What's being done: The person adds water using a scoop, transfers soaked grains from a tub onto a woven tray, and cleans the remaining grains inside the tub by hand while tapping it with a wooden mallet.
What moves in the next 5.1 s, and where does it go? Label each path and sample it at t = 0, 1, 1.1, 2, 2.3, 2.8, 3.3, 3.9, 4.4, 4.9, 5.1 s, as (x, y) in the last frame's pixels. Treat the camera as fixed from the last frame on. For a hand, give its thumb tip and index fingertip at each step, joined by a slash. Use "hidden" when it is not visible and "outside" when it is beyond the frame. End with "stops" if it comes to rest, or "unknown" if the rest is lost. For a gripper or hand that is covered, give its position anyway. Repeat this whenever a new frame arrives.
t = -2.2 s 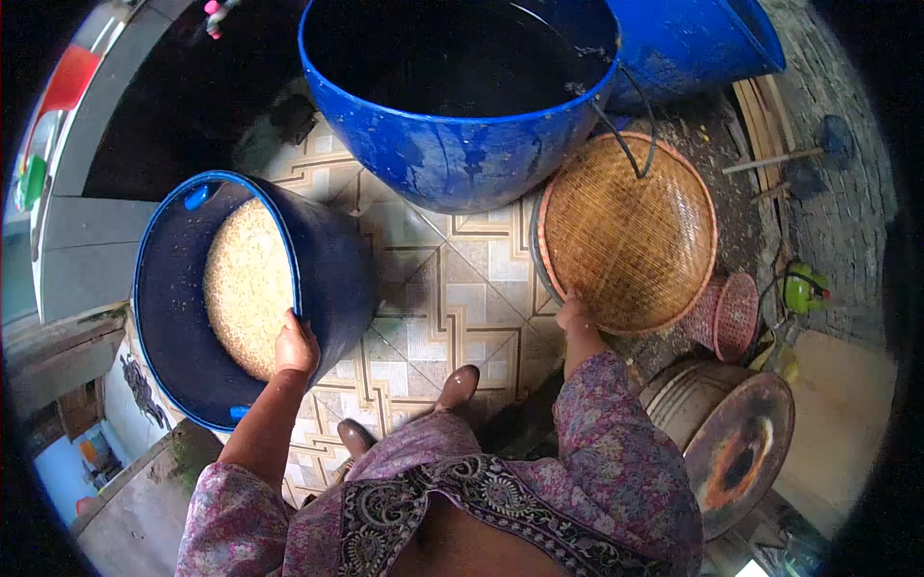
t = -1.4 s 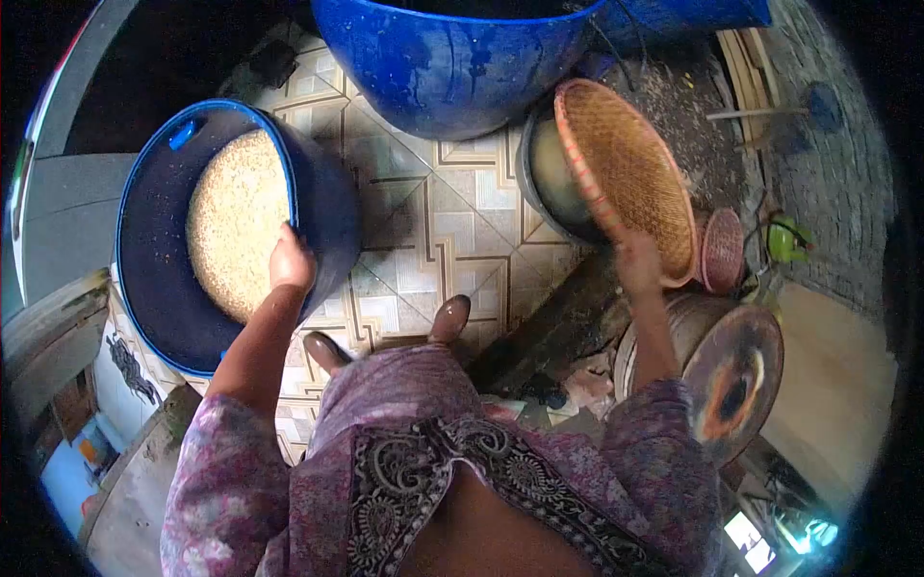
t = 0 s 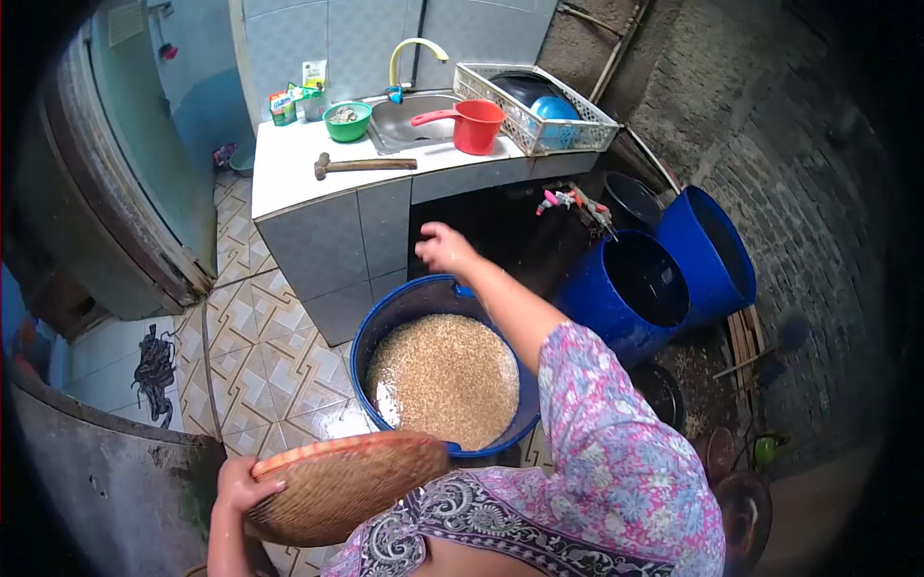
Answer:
round woven bamboo tray: (344, 486) (333, 495) (340, 486) (345, 435) (332, 413) (303, 383) (274, 387) (262, 392) (250, 399) (250, 406) (244, 401)
red plastic water scoop: (476, 125) (481, 125) (500, 122) (623, 304) (640, 279) (687, 401) (580, 554) (573, 550) (571, 533) (644, 471) (661, 467)
left hand: (282, 489)/(258, 478) (325, 542)/(316, 561) (333, 533)/(320, 553) (337, 455)/(302, 484) (325, 430)/(290, 451) (259, 402)/(231, 401) (238, 399)/(213, 393) (217, 405)/(194, 402) (213, 409)/(192, 409) (215, 418)/(195, 423) (211, 419)/(194, 422)
right hand: (416, 250)/(420, 233) (439, 103)/(430, 113) (473, 110)/(466, 114) (623, 298)/(625, 306) (657, 297)/(656, 300) (696, 440)/(695, 438) (577, 560)/(572, 573) (556, 570)/(557, 576) (570, 541)/(568, 551) (628, 483)/(624, 488) (646, 485)/(644, 488)

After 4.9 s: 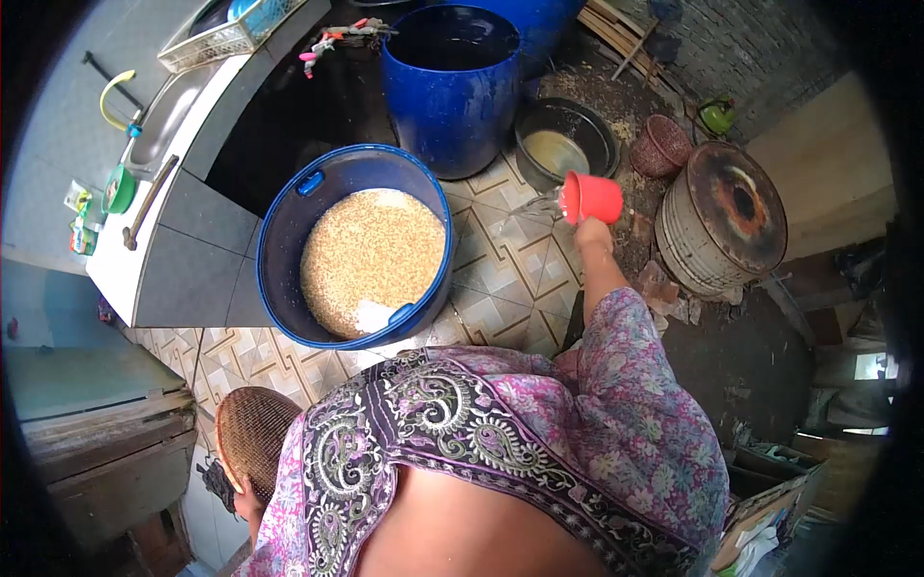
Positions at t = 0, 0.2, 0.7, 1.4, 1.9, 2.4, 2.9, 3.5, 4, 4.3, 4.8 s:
round woven bamboo tray: (256, 439) (253, 439) (259, 436) (264, 444) (221, 443) (187, 391) (230, 287) (467, 158) (576, 213) (558, 230) (523, 210)
red plastic water scoop: (591, 199) (605, 184) (630, 179) (479, 42) (459, 7) (464, 5) (464, 61) stops
left hand: (246, 475)/(247, 492) (248, 477)/(249, 492) (254, 468)/(258, 484) (259, 486)/(263, 501) (203, 519)/(205, 538) (171, 502)/(150, 513) (168, 431)/(112, 421) (335, 131)/(305, 79) (286, 312)/(270, 301) (285, 354)/(268, 347) (303, 312)/(282, 312)
right hand: (579, 221)/(583, 228) (601, 211)/(602, 214) (622, 226)/(629, 225) (476, 46)/(475, 49) (460, 20)/(460, 21) (466, 26)/(473, 24) (400, 85)/(374, 38) (606, 140)/(604, 98) (588, 210)/(603, 198) (547, 245)/(562, 229) (438, 198)/(444, 170)

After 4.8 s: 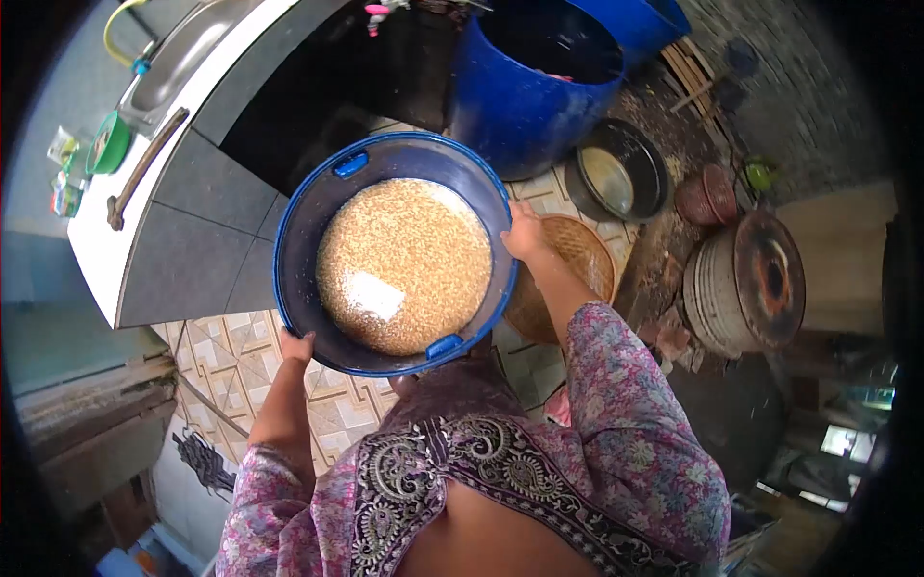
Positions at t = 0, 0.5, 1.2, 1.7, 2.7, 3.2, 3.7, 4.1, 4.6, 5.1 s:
blue plastic tub of grains: (397, 254) (370, 238) (362, 237) (392, 264) (409, 266) (409, 267) (404, 274) (414, 276) (444, 267) (517, 250)
left hand: (312, 332)/(286, 326) (286, 312)/(280, 321) (282, 306)/(275, 313) (274, 262)/(262, 261) (264, 289)/(249, 287) (259, 294)/(251, 295) (266, 288)/(254, 281) (263, 290)/(252, 284) (265, 292)/(260, 290) (309, 248)/(295, 248)
right hand: (503, 233)/(514, 201) (474, 167)/(485, 152) (480, 170)/(491, 171) (517, 252)/(526, 256) (514, 261)/(524, 268) (515, 262)/(525, 268) (515, 263)/(525, 261) (514, 260)/(522, 262) (539, 252)/(545, 254) (583, 248)/(584, 251)

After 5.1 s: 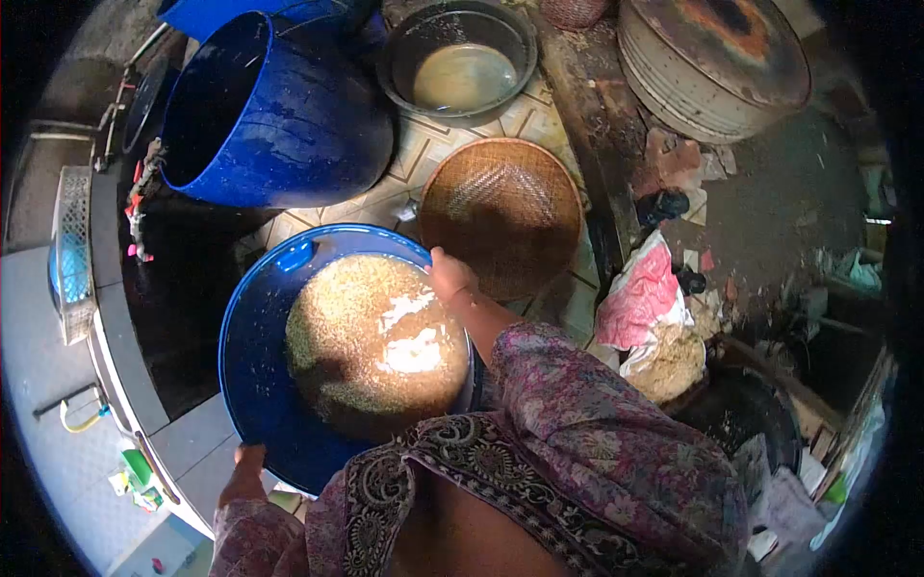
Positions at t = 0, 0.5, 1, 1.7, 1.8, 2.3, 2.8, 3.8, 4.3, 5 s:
blue plastic tub of grains: (348, 353) (366, 317) (373, 290) (402, 269) (403, 266) (398, 269) (397, 271) (381, 288) stops
left hand: (260, 444)/(257, 446) (251, 411)/(244, 406) (249, 337)/(253, 333) (315, 262)/(303, 271) (326, 250)/(314, 260) (316, 252)/(300, 269) (310, 266)/(297, 282) (304, 282)/(293, 297) (305, 286)/(299, 297) (292, 287)/(291, 286)
right hand: (426, 267)/(436, 261) (475, 223)/(488, 215) (498, 202)/(509, 193) (524, 200)/(531, 196) (528, 201)/(533, 196) (530, 199)/(536, 195) (531, 206)/(537, 199) (528, 215)/(532, 211) (527, 212)/(530, 207) (524, 222)/(529, 219)

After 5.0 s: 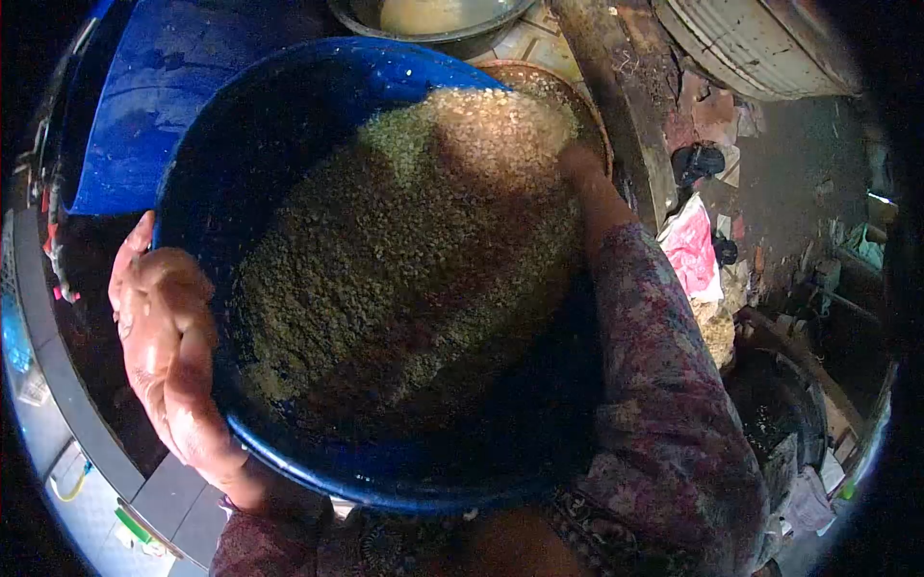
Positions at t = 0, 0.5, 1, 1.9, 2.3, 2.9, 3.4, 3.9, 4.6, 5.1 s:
blue plastic tub of grains: (387, 274) (390, 260) (396, 260) (397, 258) (403, 258) (401, 261) (410, 257) (414, 254) (411, 251) (395, 250)
left hand: (172, 328)/(200, 303) (200, 352)/(222, 334) (230, 354)/(238, 338) (241, 334)/(253, 298) (247, 329)/(261, 312) (254, 326)/(272, 277) (295, 287)/(294, 245) (336, 287)/(313, 238) (319, 253)/(309, 234) (362, 243)/(325, 241)
right hand: (565, 169)/(569, 166) (551, 163)/(555, 162) (553, 166)/(556, 163) (555, 169)/(559, 162) (554, 169)/(557, 168) (563, 175)/(570, 175) (564, 178)/(571, 176) (561, 177)/(569, 175) (562, 177)/(572, 177) (538, 190)/(546, 189)

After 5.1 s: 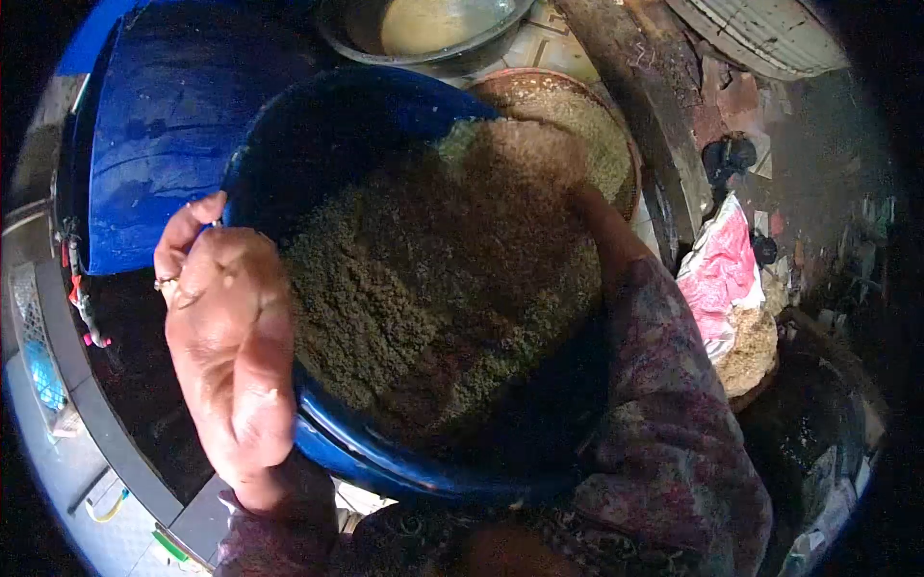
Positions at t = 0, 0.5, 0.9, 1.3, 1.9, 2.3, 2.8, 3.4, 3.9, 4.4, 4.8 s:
blue plastic tub of grains: (413, 280) (382, 297) (385, 300) (390, 289) (397, 287) (402, 286) (405, 282) (408, 276) stops
left hand: (305, 325)/(290, 307) (185, 335)/(202, 300) (180, 364)/(203, 329) (190, 342)/(215, 312) (211, 346)/(226, 312) (228, 333)/(240, 293) (249, 315)/(260, 288) (264, 275)/(262, 260) (275, 268)/(270, 249) (289, 245)/(279, 246) (286, 258)/(288, 221)
right hand: (567, 201)/(576, 199) (550, 200)/(554, 194) (542, 201)/(550, 195) (549, 204)/(558, 201) (551, 203)/(556, 197) (544, 196)/(546, 188) (520, 161)/(514, 145) (519, 166)/(518, 148) (551, 184)/(558, 174) (550, 186)/(558, 178) (531, 168)/(532, 152)

